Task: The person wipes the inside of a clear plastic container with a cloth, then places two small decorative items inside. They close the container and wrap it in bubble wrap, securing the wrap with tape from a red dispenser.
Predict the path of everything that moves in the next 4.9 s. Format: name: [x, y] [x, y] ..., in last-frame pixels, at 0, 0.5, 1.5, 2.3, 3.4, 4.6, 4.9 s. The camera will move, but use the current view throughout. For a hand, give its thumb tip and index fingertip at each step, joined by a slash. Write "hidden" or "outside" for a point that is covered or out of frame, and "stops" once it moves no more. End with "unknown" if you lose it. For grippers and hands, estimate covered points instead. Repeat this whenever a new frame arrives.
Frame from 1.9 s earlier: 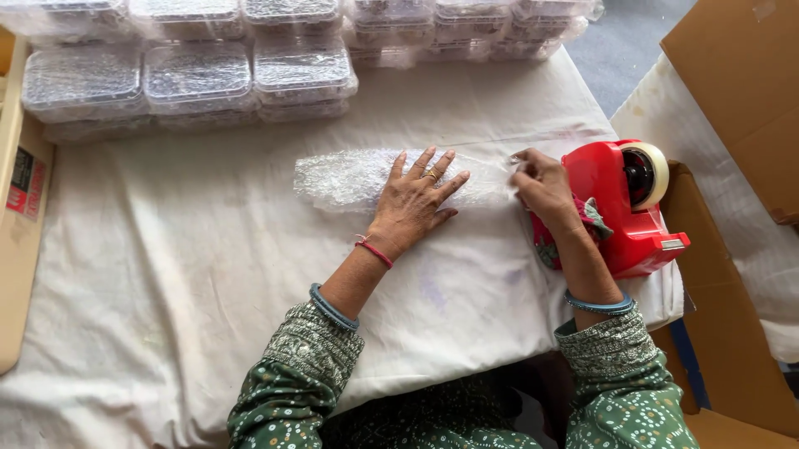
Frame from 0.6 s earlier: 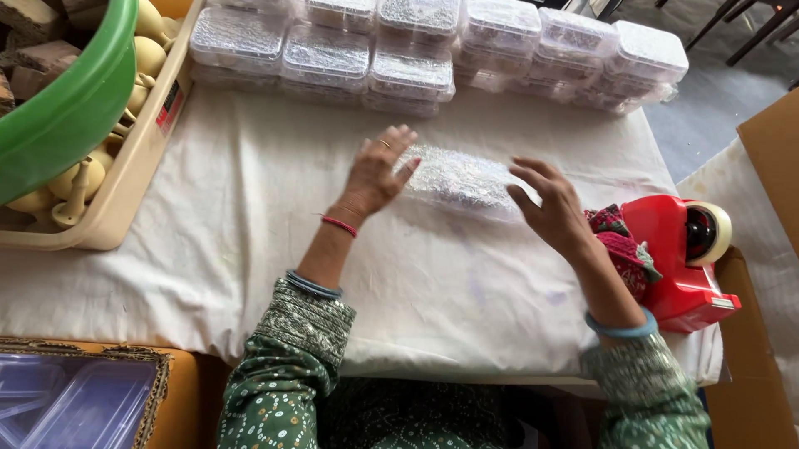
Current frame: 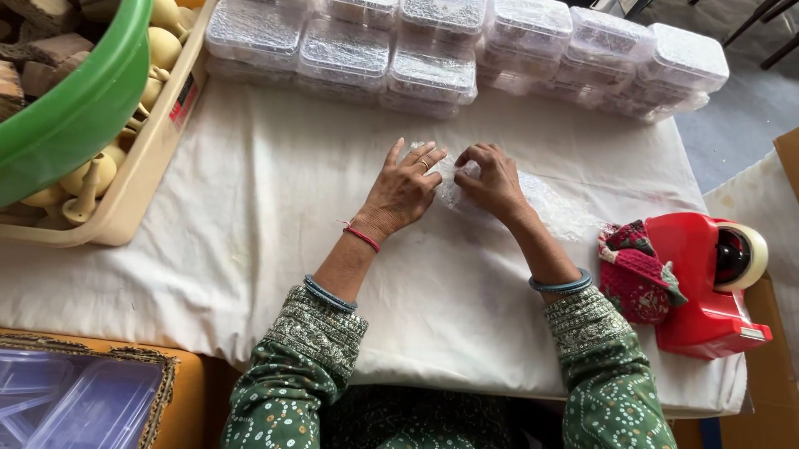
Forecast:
left hand: [430, 191]/[438, 176] [427, 178]/[420, 161] [427, 172]/[428, 164] [437, 162]/[435, 159] [445, 147]/[447, 142] [479, 191]/[477, 160] [477, 189]/[480, 171]
right hand: [456, 174]/[461, 166] [448, 194]/[454, 185] [457, 182]/[458, 170] [469, 209]/[469, 175] [501, 194]/[496, 192] [492, 183]/[498, 187] [497, 182]/[500, 179]

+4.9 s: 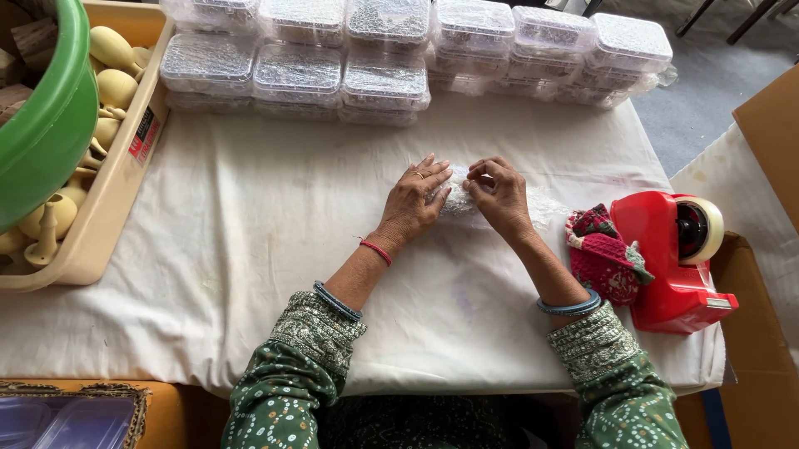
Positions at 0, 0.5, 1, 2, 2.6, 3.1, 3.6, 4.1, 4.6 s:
strip of clear tape: hidden hidden hidden hidden hidden [721, 273] [726, 277] [723, 311] [723, 326]
right hand: [466, 180]/[469, 177] [468, 219]/[460, 199] [465, 214]/[467, 179] [527, 185]/[530, 169] [755, 259]/[760, 253] [731, 280]/[722, 277] [743, 278]/[740, 279] [727, 318]/[729, 313] [725, 327]/[724, 327]

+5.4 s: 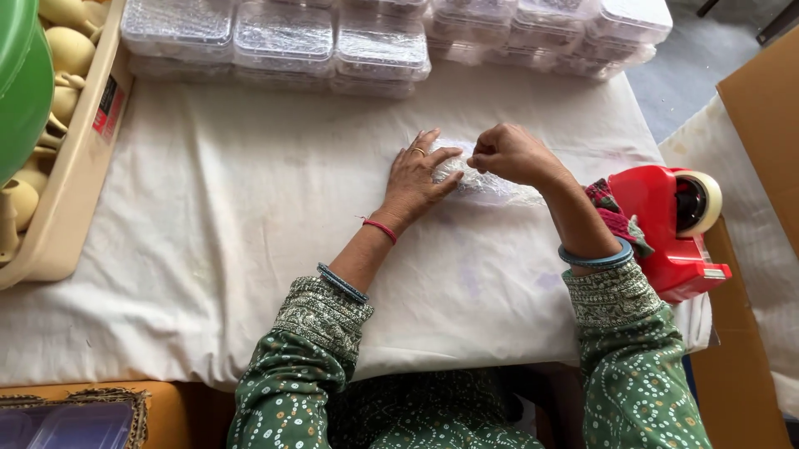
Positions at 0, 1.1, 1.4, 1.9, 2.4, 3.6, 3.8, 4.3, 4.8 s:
bubble-wrapped clear plastic container: [468, 175] [492, 176] [475, 168] [479, 167] [476, 167] [475, 165] [476, 165] [475, 167] [469, 164]
left hand: [462, 175]/[459, 152] [470, 166]/[469, 142] [515, 182]/[517, 152] [515, 187]/[518, 162] [520, 190]/[521, 160] [517, 191]/[517, 157] [515, 189]/[511, 148] [514, 153]/[511, 123] [489, 158]/[486, 151]
right hand: [469, 161]/[478, 162] [543, 149]/[542, 140] [514, 175]/[521, 146] [544, 186]/[549, 163] [527, 183]/[534, 179] [528, 168]/[530, 150] [529, 161]/[526, 148] [525, 164]/[513, 149] [510, 186]/[512, 148]

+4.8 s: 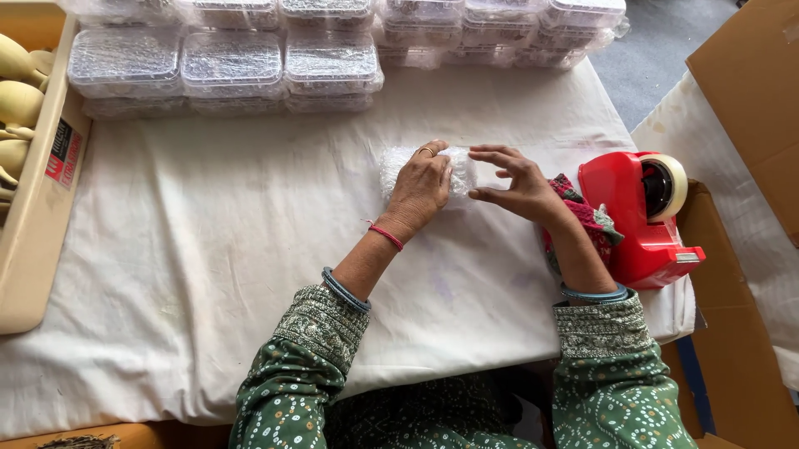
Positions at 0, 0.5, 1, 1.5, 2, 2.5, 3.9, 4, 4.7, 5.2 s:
left hand: [449, 168]/[446, 161] [424, 149]/[427, 144] [422, 171]/[420, 168] [421, 171]/[436, 142] [440, 176]/[433, 173] [441, 179]/[435, 176] [429, 158]/[428, 153] [424, 155]/[424, 147] [434, 165]/[427, 161] [435, 164]/[430, 162]
right hand: [471, 195]/[469, 157] [456, 192]/[457, 162] [452, 189]/[455, 162] [448, 186]/[445, 164] [452, 180]/[449, 156] [447, 163]/[449, 153] [454, 182]/[451, 168] stops

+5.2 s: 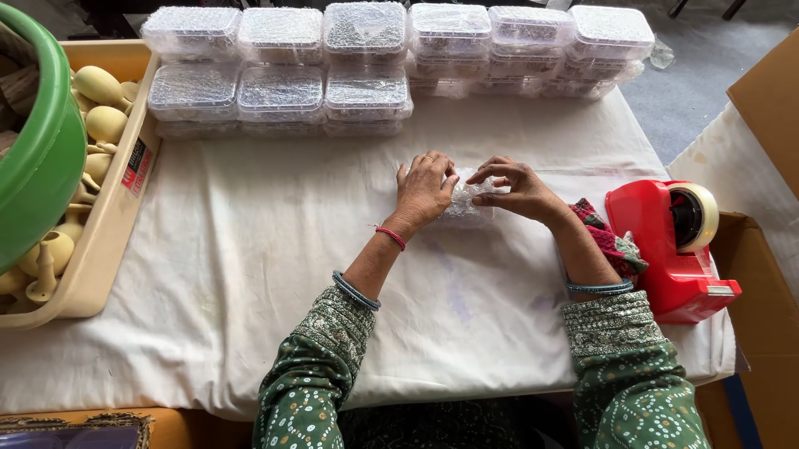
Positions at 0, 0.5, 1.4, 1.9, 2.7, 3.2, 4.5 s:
left hand: [456, 181]/[452, 179] [440, 173]/[445, 155] [446, 191]/[459, 170] [445, 188]/[453, 174] stops
right hand: [474, 204]/[468, 183] [468, 203]/[458, 180] [467, 202]/[460, 178] [480, 203]/[482, 194] [464, 208]/[457, 199] [457, 202]/[451, 196] [459, 194]/[459, 190]

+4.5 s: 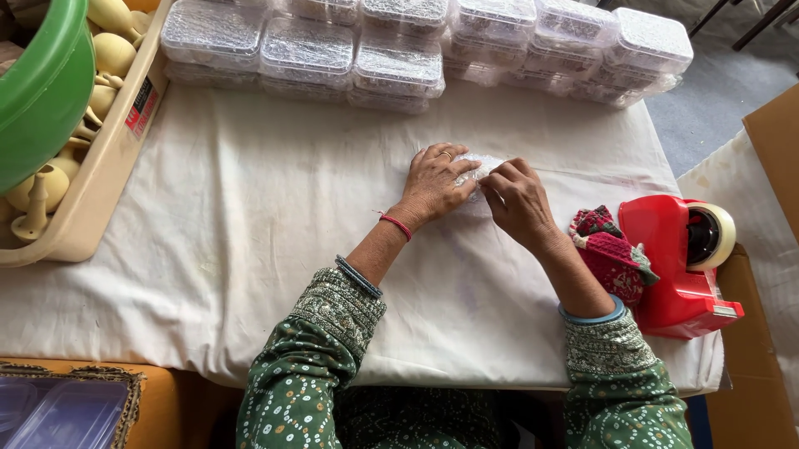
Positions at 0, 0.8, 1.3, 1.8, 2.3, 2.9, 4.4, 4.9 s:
left hand: [469, 179]/[475, 162] [477, 192]/[475, 165] [472, 186]/[470, 164] [453, 179]/[453, 178] [459, 189]/[463, 181] [469, 203]/[457, 198] [463, 179]/[474, 157] [465, 185]/[474, 181]
right hand: [482, 186]/[482, 182] [488, 184]/[482, 171] [485, 181]/[482, 159] [488, 181]/[479, 168] [487, 182]/[478, 167] [487, 183]/[478, 168] [485, 188]/[486, 169] [493, 172]/[491, 157]

